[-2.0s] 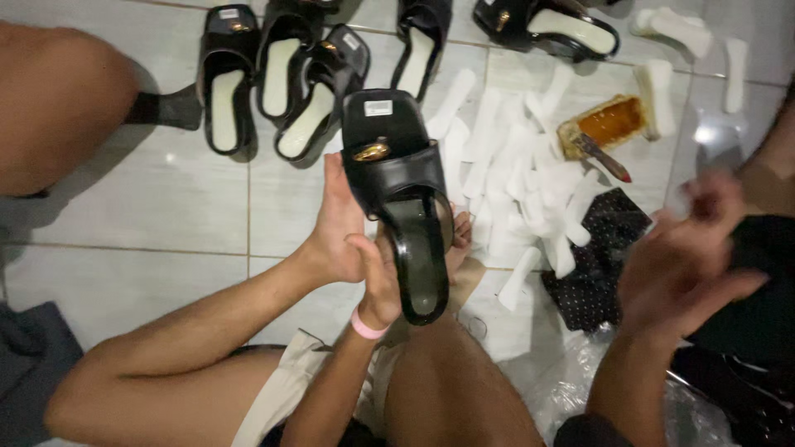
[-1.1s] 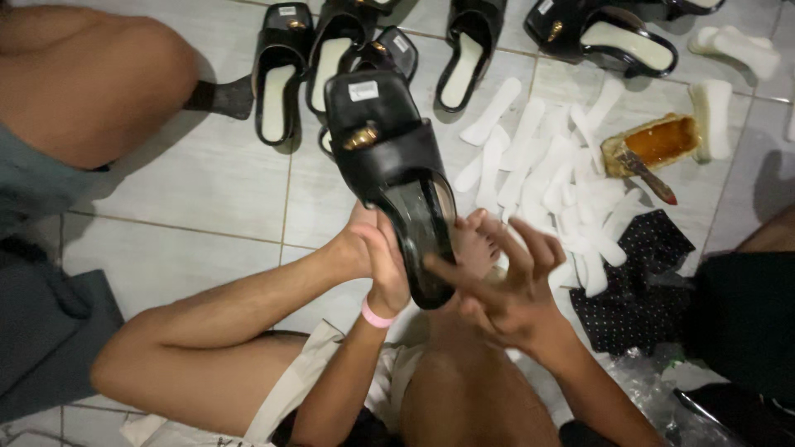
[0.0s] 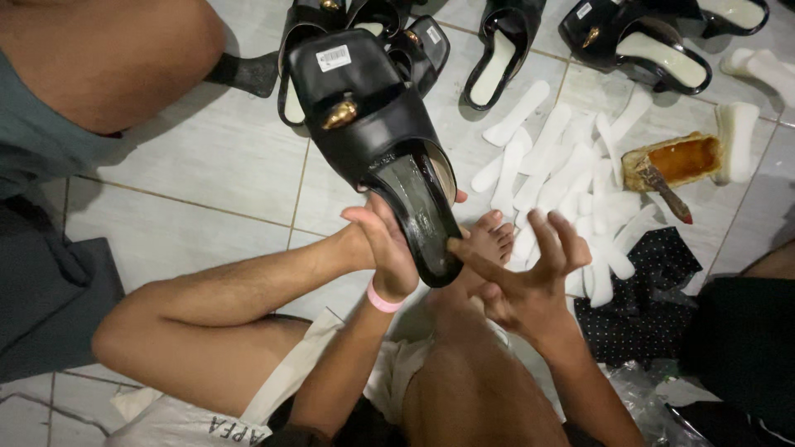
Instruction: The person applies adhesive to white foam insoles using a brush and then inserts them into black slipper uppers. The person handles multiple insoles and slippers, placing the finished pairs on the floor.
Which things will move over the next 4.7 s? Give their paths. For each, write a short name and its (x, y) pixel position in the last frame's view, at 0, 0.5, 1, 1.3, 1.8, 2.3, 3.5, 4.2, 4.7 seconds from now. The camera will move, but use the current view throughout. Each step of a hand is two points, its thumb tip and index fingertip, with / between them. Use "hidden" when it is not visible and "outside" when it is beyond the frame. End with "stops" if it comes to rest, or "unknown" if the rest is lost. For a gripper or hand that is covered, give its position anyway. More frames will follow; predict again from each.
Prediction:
black slipper with gold ornament: (379, 151) (389, 164) (396, 168) (382, 171) (379, 163) (380, 162) (410, 179) (412, 202) (414, 193)
left hand: (349, 199)/(439, 187) (359, 246)/(428, 183) (365, 249)/(428, 185) (350, 247)/(420, 190) (327, 212)/(427, 203) (320, 198)/(413, 176) (367, 234)/(424, 186) (369, 242)/(416, 198) (370, 201)/(420, 183)
right hand: (482, 283)/(459, 244) (446, 270)/(426, 221) (445, 215)/(429, 186) (422, 258)/(410, 217) (427, 306)/(413, 262) (439, 301)/(434, 281) (438, 241)/(432, 190) (441, 262)/(425, 227) (455, 272)/(433, 242)

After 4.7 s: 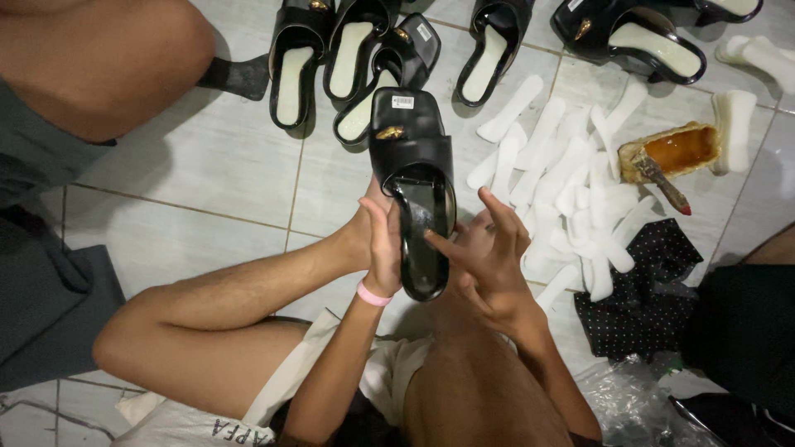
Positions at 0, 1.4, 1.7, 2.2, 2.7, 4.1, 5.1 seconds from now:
black slipper with gold ornament: (414, 186) (421, 170) stops
left hand: (368, 195)/(420, 176) (413, 249)/(405, 234) (413, 247)/(411, 231) (413, 238)/(414, 226) (403, 163)/(395, 138) (377, 230)/(374, 221) (416, 270)/(417, 245)
right hand: (458, 269)/(435, 237) (461, 285)/(511, 253) (465, 276)/(513, 247) (469, 257)/(504, 228) (484, 242)/(507, 220) (514, 174)/(578, 128) (461, 265)/(489, 228)

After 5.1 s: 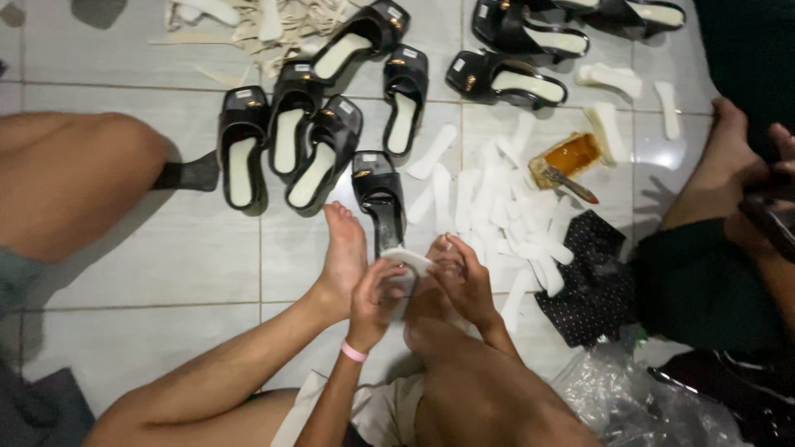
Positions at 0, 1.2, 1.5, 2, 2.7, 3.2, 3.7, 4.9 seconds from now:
stack of white foam insoles: (409, 260) (456, 257) (456, 276) (456, 255) (427, 274) (442, 242) (428, 250) (459, 271)
left hand: (396, 282)/(392, 262) (451, 258)/(442, 237) (450, 282)/(451, 245) (359, 206)/(381, 215) (435, 272)/(433, 246) (336, 205)/(366, 207) (350, 205)/(367, 199) (449, 254)/(447, 216)
right hand: (431, 271)/(445, 236) (496, 265)/(520, 238) (470, 275)/(482, 246) (456, 259)/(480, 231) (463, 253)/(462, 229) (440, 264)/(454, 229) (433, 269)/(464, 230) (475, 286)/(479, 251)

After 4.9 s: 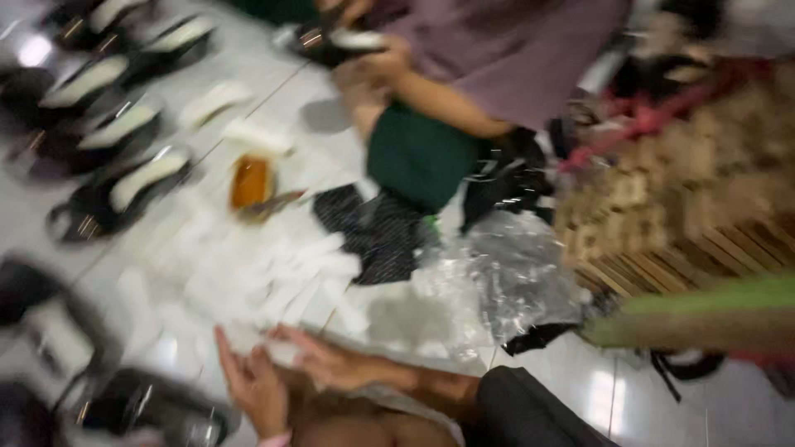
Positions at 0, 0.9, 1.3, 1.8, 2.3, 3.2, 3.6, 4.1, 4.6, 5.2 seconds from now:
stack of white foam insoles: (276, 351) (252, 352) (244, 354) (247, 354) (234, 361) (225, 378) (229, 352) (216, 357) (202, 363) (221, 357)
left hand: (257, 347)/(217, 328) (246, 361)/(217, 343) (241, 363)/(221, 356) (245, 360)/(228, 354) (230, 362)/(214, 356) (224, 379)/(206, 374) (227, 362)/(206, 357) (219, 358)/(161, 377) (217, 355)/(146, 384) (223, 354)/(179, 355)
right hand: (288, 355)/(270, 320) (297, 362)/(265, 329) (273, 360)/(249, 339) (269, 306)/(258, 267) (266, 304)/(260, 281) (271, 340)/(255, 312) (269, 348)/(256, 303) (255, 347)/(225, 333) (243, 364)/(221, 340) (251, 362)/(233, 339)

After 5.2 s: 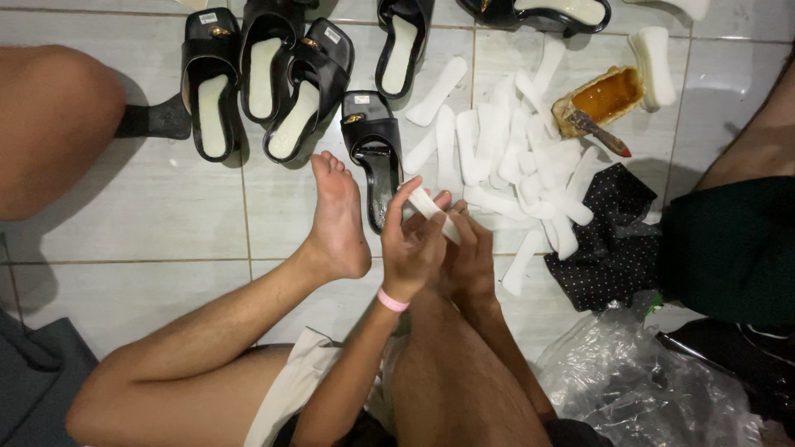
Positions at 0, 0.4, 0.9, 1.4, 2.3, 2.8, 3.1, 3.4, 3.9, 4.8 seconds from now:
stack of white foam insoles: (434, 214) (431, 211) (425, 209) (420, 214) (385, 212) (404, 213) (408, 206) (423, 196) (419, 196) (416, 192)
left hand: (441, 217)/(420, 180) (422, 220)/(410, 184) (416, 219)/(416, 202) (419, 226)/(400, 195) (387, 225)/(364, 189) (408, 224)/(392, 190) (415, 219)/(399, 182) (427, 216)/(409, 184) (421, 218)/(405, 186) (445, 218)/(420, 186)
right hand: (435, 236)/(454, 215) (445, 230)/(456, 211) (440, 240)/(455, 202) (450, 250)/(465, 211) (469, 181)/(498, 150) (458, 176)/(485, 142) (473, 197)/(508, 165) (450, 225)/(470, 204) (446, 231)/(470, 198) (437, 233)/(462, 197)

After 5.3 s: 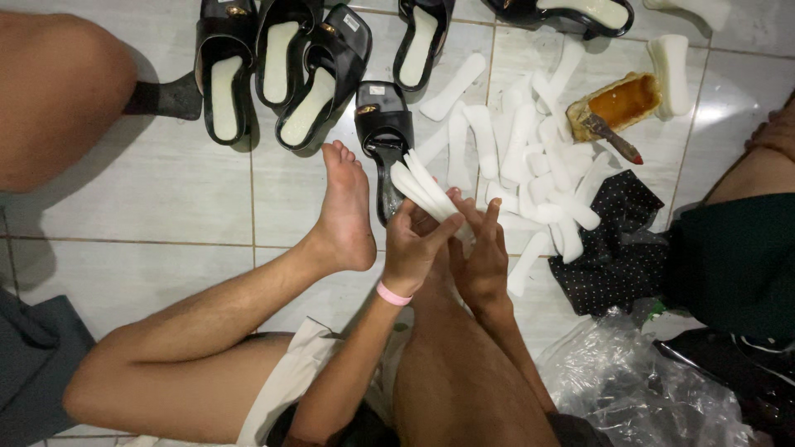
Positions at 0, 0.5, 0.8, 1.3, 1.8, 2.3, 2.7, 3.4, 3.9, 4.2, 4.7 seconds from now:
stack of white foam insoles: (430, 196) (436, 201) (436, 202) (440, 205) (435, 202) (461, 221) (454, 229) (459, 232) stops
glue brush with red-tipped handle: (614, 139) (614, 139) (614, 139) (614, 139) (614, 139) (614, 139) (627, 142) (633, 144) (613, 139) stops
rectangular tub of amber glue: (615, 106) (615, 106) (615, 106) (615, 106) (615, 106) (615, 106) (615, 106) (625, 119) (615, 111) stops
left hand: (456, 221)/(441, 186) (423, 209)/(394, 180) (431, 217)/(421, 197) (440, 234)/(425, 192) (442, 234)/(419, 183) (454, 242)/(445, 186) (450, 252)/(442, 199) (458, 255)/(448, 202) stops
right hand: (453, 232)/(493, 200) (455, 235)/(491, 201) (456, 237)/(474, 204) (455, 239)/(514, 210) (453, 243)/(531, 216) (645, 134)/(623, 132) (647, 130)/(645, 125) (651, 139)/(673, 139) (611, 129)/(633, 126) (611, 133)/(624, 127) (617, 133)/(628, 126)

